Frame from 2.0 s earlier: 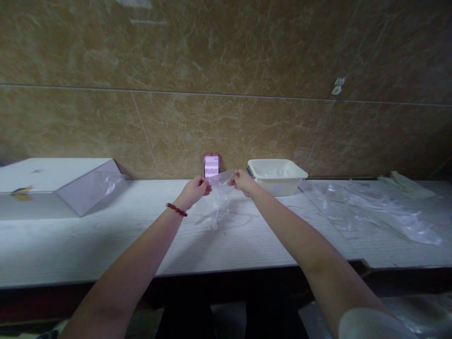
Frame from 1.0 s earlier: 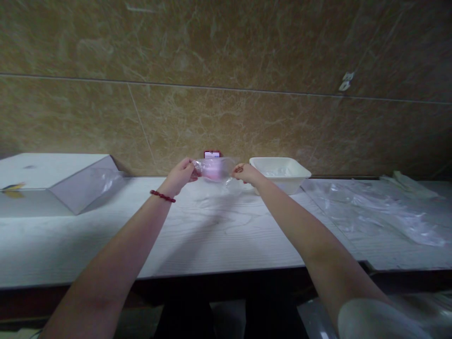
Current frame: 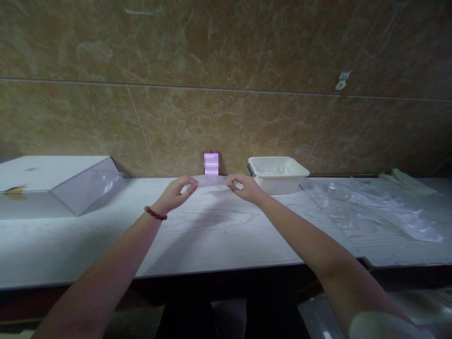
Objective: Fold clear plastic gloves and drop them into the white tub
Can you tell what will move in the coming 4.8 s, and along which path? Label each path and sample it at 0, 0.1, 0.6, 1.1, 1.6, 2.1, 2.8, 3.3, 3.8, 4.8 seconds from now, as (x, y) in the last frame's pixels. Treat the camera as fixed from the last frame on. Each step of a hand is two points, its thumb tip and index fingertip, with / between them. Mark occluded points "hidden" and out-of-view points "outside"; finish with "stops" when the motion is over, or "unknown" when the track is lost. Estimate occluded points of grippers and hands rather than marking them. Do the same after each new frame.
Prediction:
clear plastic glove: (213, 184) (213, 192) (214, 211) (216, 214) (215, 212) (214, 213) (216, 212) (217, 206) (217, 208) (215, 213)
left hand: (196, 188)/(197, 188) (198, 202)/(200, 202) (198, 233)/(206, 231) (215, 222)/(214, 210) unknown
right hand: (230, 186)/(229, 185) (229, 197)/(228, 197) (230, 233)/(225, 232) (220, 210)/(213, 208) (223, 206)/(223, 194) (208, 203)/(205, 194) (233, 189)/(231, 187) (242, 205)/(245, 202) (240, 198)/(241, 200) (233, 214)/(229, 210)

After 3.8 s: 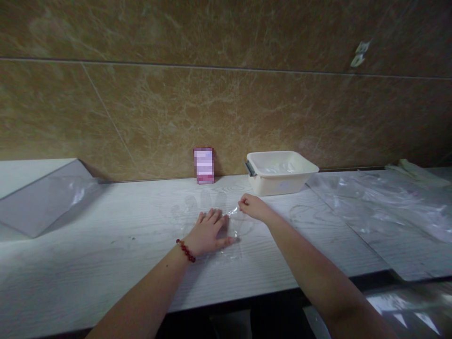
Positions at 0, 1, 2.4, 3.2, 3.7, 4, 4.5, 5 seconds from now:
clear plastic glove: (212, 217) (210, 223) (207, 227) stops
left hand: (232, 239)/(228, 215) (215, 219)/(217, 214) (172, 209)/(169, 203) (188, 211)/(180, 201) (186, 217)/(188, 198) (186, 218)/(191, 196) (183, 215)/(184, 214) (186, 217)/(189, 213)
right hand: (240, 202)/(240, 205) (232, 224)/(226, 218) (235, 239)/(226, 218) (222, 222)/(219, 215) (191, 211)/(186, 197) (190, 213)/(186, 196) (204, 211)/(197, 214) (205, 213)/(199, 214)

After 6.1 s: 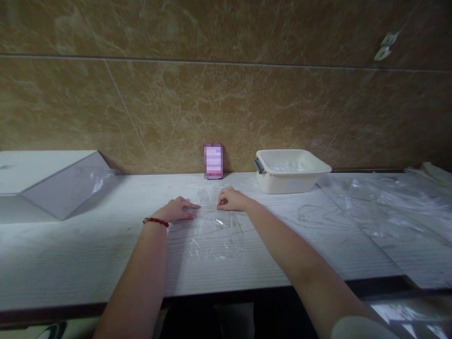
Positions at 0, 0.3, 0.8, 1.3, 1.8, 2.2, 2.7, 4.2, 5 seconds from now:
clear plastic glove: (215, 223) (215, 223) (214, 223) (214, 224) (215, 203) (216, 199) (217, 197) (221, 195) (220, 193)
left hand: (195, 217)/(198, 207) (193, 218)/(198, 208) (195, 208)/(196, 205) (196, 205)/(197, 204) (190, 203)/(204, 199) (206, 198)/(206, 201) (203, 189)/(203, 190) (216, 201)/(214, 191) (235, 215)/(232, 201)
right hand: (218, 209)/(219, 208) (220, 209)/(220, 207) (235, 229)/(228, 224) (239, 253)/(236, 252) (229, 196)/(230, 198) (228, 193)/(231, 190) (230, 196)/(232, 197) (235, 194)/(232, 189) (237, 185)/(234, 181)

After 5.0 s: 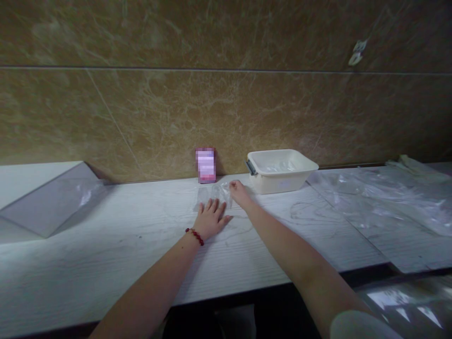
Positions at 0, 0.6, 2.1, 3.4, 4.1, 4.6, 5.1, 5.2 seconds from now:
clear plastic glove: (213, 197) (213, 197) (216, 197) (222, 205) (219, 211) stops
left hand: (229, 218)/(226, 204) (226, 216)/(223, 202) (230, 218)/(231, 207) (211, 200)/(218, 197) (211, 205)/(216, 199) (210, 209)/(215, 198) (208, 206)/(212, 194) (206, 203)/(212, 192)
right hand: (230, 188)/(227, 184) (229, 212)/(227, 210) (239, 198)/(231, 194) (238, 188)/(230, 193) (229, 203)/(232, 206) (231, 203)/(230, 200) (233, 201)/(233, 200) (234, 200)/(234, 200)

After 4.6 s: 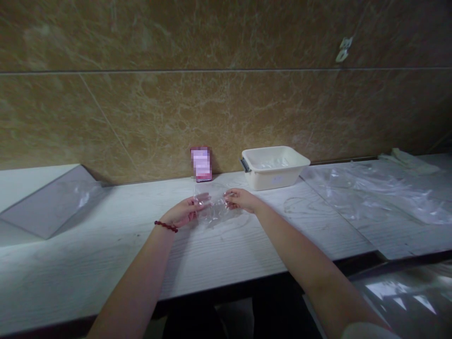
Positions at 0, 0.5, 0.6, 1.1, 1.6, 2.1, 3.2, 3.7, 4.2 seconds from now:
clear plastic glove: (214, 206) (214, 207) (216, 208) (221, 203) (219, 203) (221, 202) (216, 197) stops
left hand: (204, 206)/(209, 195) (202, 203)/(206, 191) (200, 200)/(206, 189) (204, 194)/(214, 201) (204, 194)/(212, 197) (210, 197)/(221, 198) (209, 201)/(215, 195) (209, 205)/(212, 198) (207, 200)/(201, 183)
right hand: (225, 199)/(225, 197) (227, 198)/(227, 197) (228, 197)/(228, 197) (231, 194)/(233, 192) (231, 194)/(230, 194) (231, 193)/(231, 194) (226, 191)/(226, 191) (227, 196)/(226, 182) (227, 196)/(222, 192)

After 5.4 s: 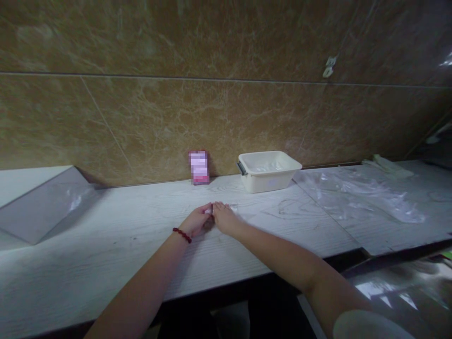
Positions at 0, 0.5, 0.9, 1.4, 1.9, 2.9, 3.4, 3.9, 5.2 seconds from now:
clear plastic glove: (216, 210) (217, 214) (224, 195) (220, 200) (228, 194) (255, 165) hidden hidden hidden
left hand: (217, 216)/(220, 205) (213, 218)/(215, 204) (214, 219)/(228, 205) (215, 207)/(211, 193) (221, 212)/(220, 201) (222, 224)/(229, 218) (221, 225)/(229, 219) (218, 220)/(225, 216) (103, 201)/(104, 199)
right hand: (214, 213)/(212, 204) (226, 219)/(227, 205) (221, 193)/(215, 200) (222, 198)/(219, 191) (232, 188)/(229, 189) (256, 170)/(257, 168) unknown

